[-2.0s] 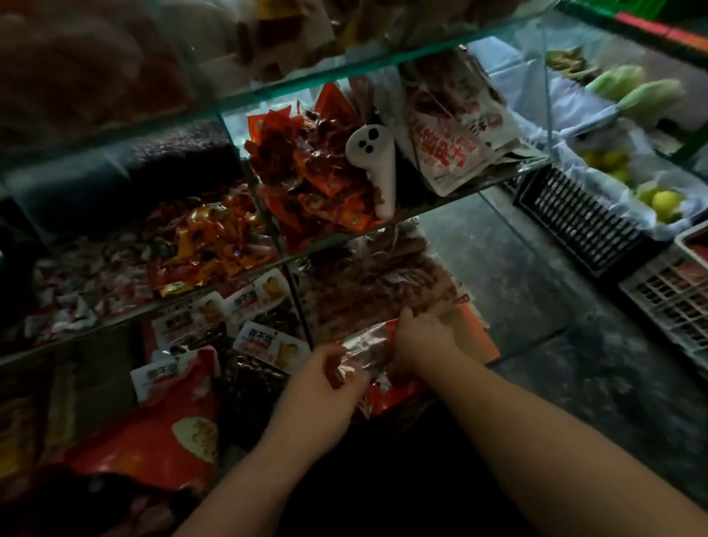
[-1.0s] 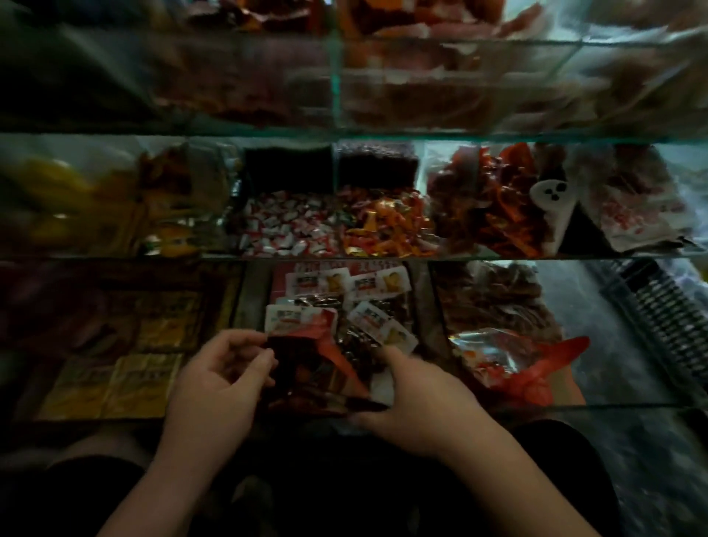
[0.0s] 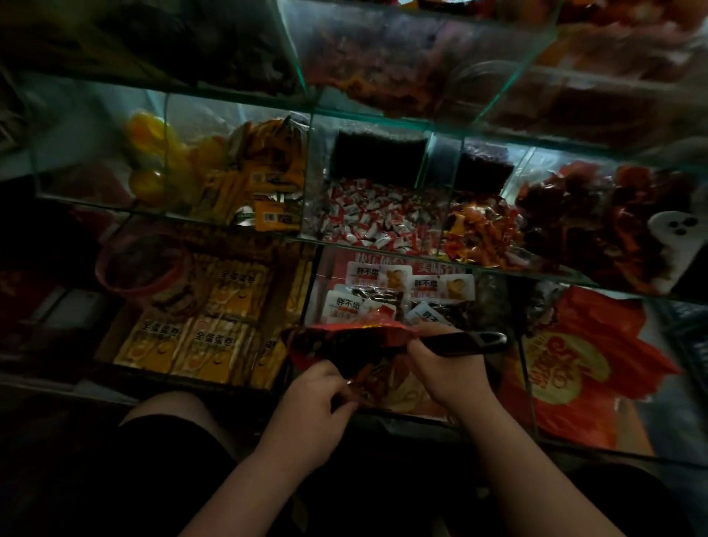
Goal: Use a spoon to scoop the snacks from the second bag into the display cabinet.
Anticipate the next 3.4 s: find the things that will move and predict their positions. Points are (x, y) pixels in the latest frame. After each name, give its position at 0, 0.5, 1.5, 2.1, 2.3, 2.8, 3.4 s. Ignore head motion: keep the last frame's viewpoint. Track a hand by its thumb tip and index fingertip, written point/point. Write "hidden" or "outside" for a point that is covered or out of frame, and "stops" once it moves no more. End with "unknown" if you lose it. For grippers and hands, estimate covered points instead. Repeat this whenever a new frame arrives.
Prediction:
red bag of wrapped candies: (365, 365) (453, 349) (455, 369) (445, 376) (449, 376) (446, 377) (456, 379)
metal ladle with black handle: (426, 344) (582, 352) (535, 419) (547, 413) (542, 416) (520, 429) (581, 443)
left hand: (359, 406)/(355, 409) (399, 341)/(399, 344) (393, 367)/(405, 353) (386, 369)/(383, 351) (395, 369)/(398, 348) (386, 365)/(391, 356) (405, 373)/(412, 357)
right hand: (405, 339)/(400, 348) (565, 344)/(582, 369) (525, 427)/(523, 418) (550, 393)/(551, 397) (559, 395)/(552, 414) (524, 417)/(523, 427) (611, 418)/(607, 430)

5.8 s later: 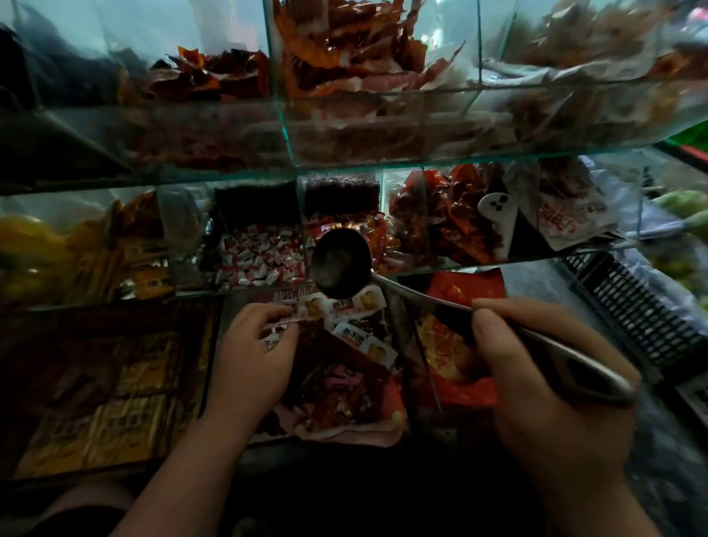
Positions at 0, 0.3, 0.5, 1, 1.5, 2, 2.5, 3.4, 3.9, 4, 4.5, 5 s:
red bag of wrapped candies: (337, 387) (340, 404) (319, 394) (307, 384) (311, 385) (335, 388) (335, 388) (335, 388) (326, 395) (318, 384) (308, 383) (317, 385)
metal ladle with black handle: hidden (399, 391) (346, 392) (337, 401) (397, 380) (443, 376) (452, 333) (410, 246) (405, 371) (367, 391) (368, 385) (395, 384)
left hand: (296, 320)/(297, 312) (284, 372)/(279, 353) (280, 379)/(283, 357) (272, 394)/(274, 375) (278, 387)/(279, 369) (326, 366)/(302, 331) (341, 314)/(330, 285) (329, 281)/(327, 262) (287, 355)/(291, 347) (288, 371)/(290, 359) (289, 386)/(291, 368) (285, 388)/(289, 370)

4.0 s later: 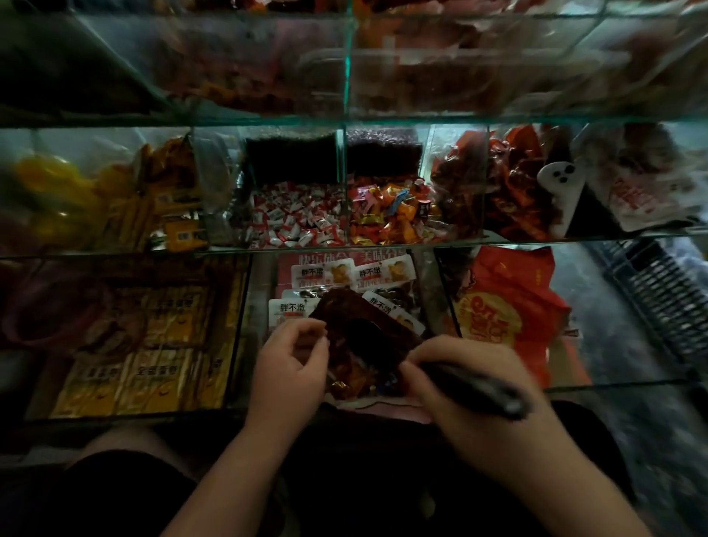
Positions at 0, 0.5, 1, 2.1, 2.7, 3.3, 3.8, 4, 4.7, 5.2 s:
red bag of wrapped candies: (371, 357) (357, 353) (366, 357) (386, 364) (386, 364) (386, 364) (386, 364) (375, 373) (345, 359) (361, 364)
metal ladle with black handle: (426, 369) (412, 360) (442, 362) (513, 365) (530, 301) (432, 217) (537, 325) (499, 381) (381, 364) (431, 368)
left hand: (327, 337)/(333, 326) (327, 353)/(333, 336) (323, 355)/(331, 337) (373, 342)/(359, 309) (401, 244)/(393, 225) (376, 245)/(358, 197) (324, 297)/(321, 276) (315, 356)/(312, 335) (305, 372)/(309, 327) (311, 368)/(315, 316)
right hand: (404, 380)/(405, 380) (390, 345)/(389, 361) (428, 337)/(422, 353) (503, 331)/(509, 351) (513, 286)/(515, 286) (420, 246)/(414, 216) (583, 340)/(548, 328) (463, 374)/(473, 393) (358, 354)/(358, 362) (419, 336)/(412, 353)

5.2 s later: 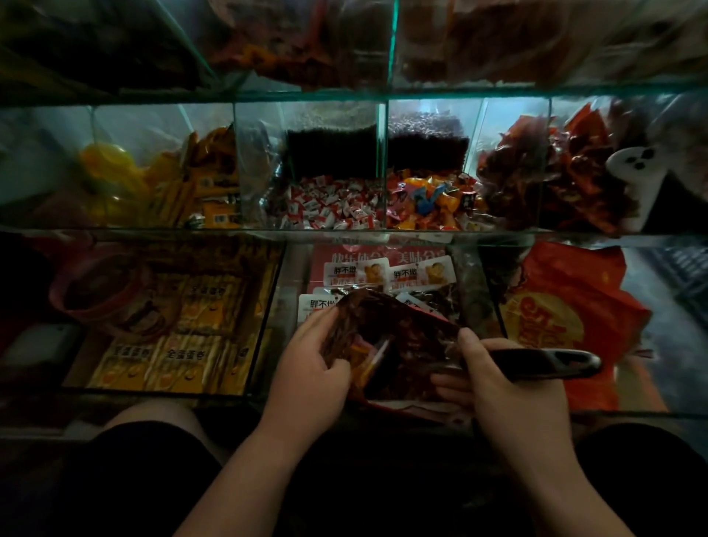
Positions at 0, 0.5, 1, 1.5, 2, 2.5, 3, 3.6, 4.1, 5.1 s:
red bag of wrapped candies: (393, 354) (421, 361) (421, 361) (421, 361) (421, 361) (401, 359) (387, 350) (405, 357) (424, 362) (424, 362)
metal ladle with black handle: (476, 364) (527, 357) (584, 307) (576, 182) (576, 233) (481, 364) (435, 374) (514, 356) (569, 348) (593, 185)
left hand: (337, 356)/(345, 302) (402, 344)/(392, 306) (405, 294)/(405, 268) (447, 166)/(422, 133) (398, 249)/(401, 234) (348, 339)/(356, 323) (345, 364)/(358, 336) (348, 362)/(358, 333) (404, 336)/(379, 294) (423, 197)/(404, 163)
right hand: (462, 327)/(453, 346) (525, 323)/(522, 348) (596, 258)/(561, 291) (577, 145)/(566, 152) (564, 215)/(550, 228) (421, 349)/(443, 370) (416, 357)/(414, 378) (519, 314)/(507, 335) (590, 304)/(572, 330) (599, 145)/(583, 151)

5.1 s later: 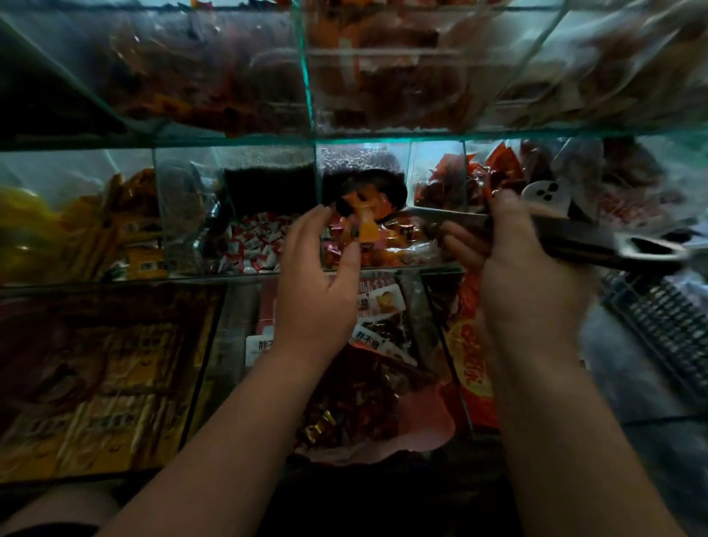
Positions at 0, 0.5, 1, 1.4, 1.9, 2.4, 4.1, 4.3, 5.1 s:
red bag of wrapped candies: (371, 407) (371, 407) (341, 405) (325, 408) (333, 407) (363, 415) (354, 409) (354, 409) (330, 400)
metal ladle with black handle: (498, 226) (460, 309) (422, 394) (374, 404) (400, 409) (465, 376) hidden (473, 326) (400, 399)
left hand: (350, 240)/(330, 206) (325, 293)/(335, 285) (294, 388)/(286, 355) (278, 411)/(285, 375) (279, 412)/(291, 376) (323, 380)/(312, 344) (336, 287)/(343, 285) (316, 330)/(321, 325) (268, 415)/(288, 365)

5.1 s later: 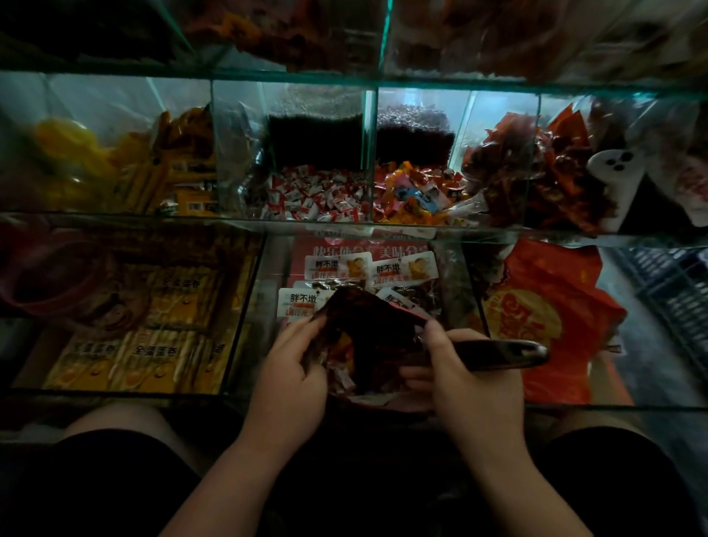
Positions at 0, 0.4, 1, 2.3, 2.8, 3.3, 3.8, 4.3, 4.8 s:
red bag of wrapped candies: (374, 350) (382, 352) (412, 359) (412, 359) (412, 359) (381, 348) (372, 344) (384, 348) (412, 356)
metal ladle with black handle: (448, 354) (483, 339) (541, 331) (547, 208) (508, 279) (459, 368) (433, 354) (470, 351) (516, 341)
left hand: (311, 358)/(333, 314) (315, 359)/(334, 311) (376, 332)/(358, 289) (426, 185)/(414, 156) (386, 263)/(375, 227) (339, 345)/(329, 302) (328, 356)/(323, 297) (327, 357)/(327, 299) (372, 347)/(355, 294)
right hand: (429, 322)/(421, 338) (484, 298)/(468, 318) (565, 287)/(544, 314) (543, 181)/(535, 183) unknown

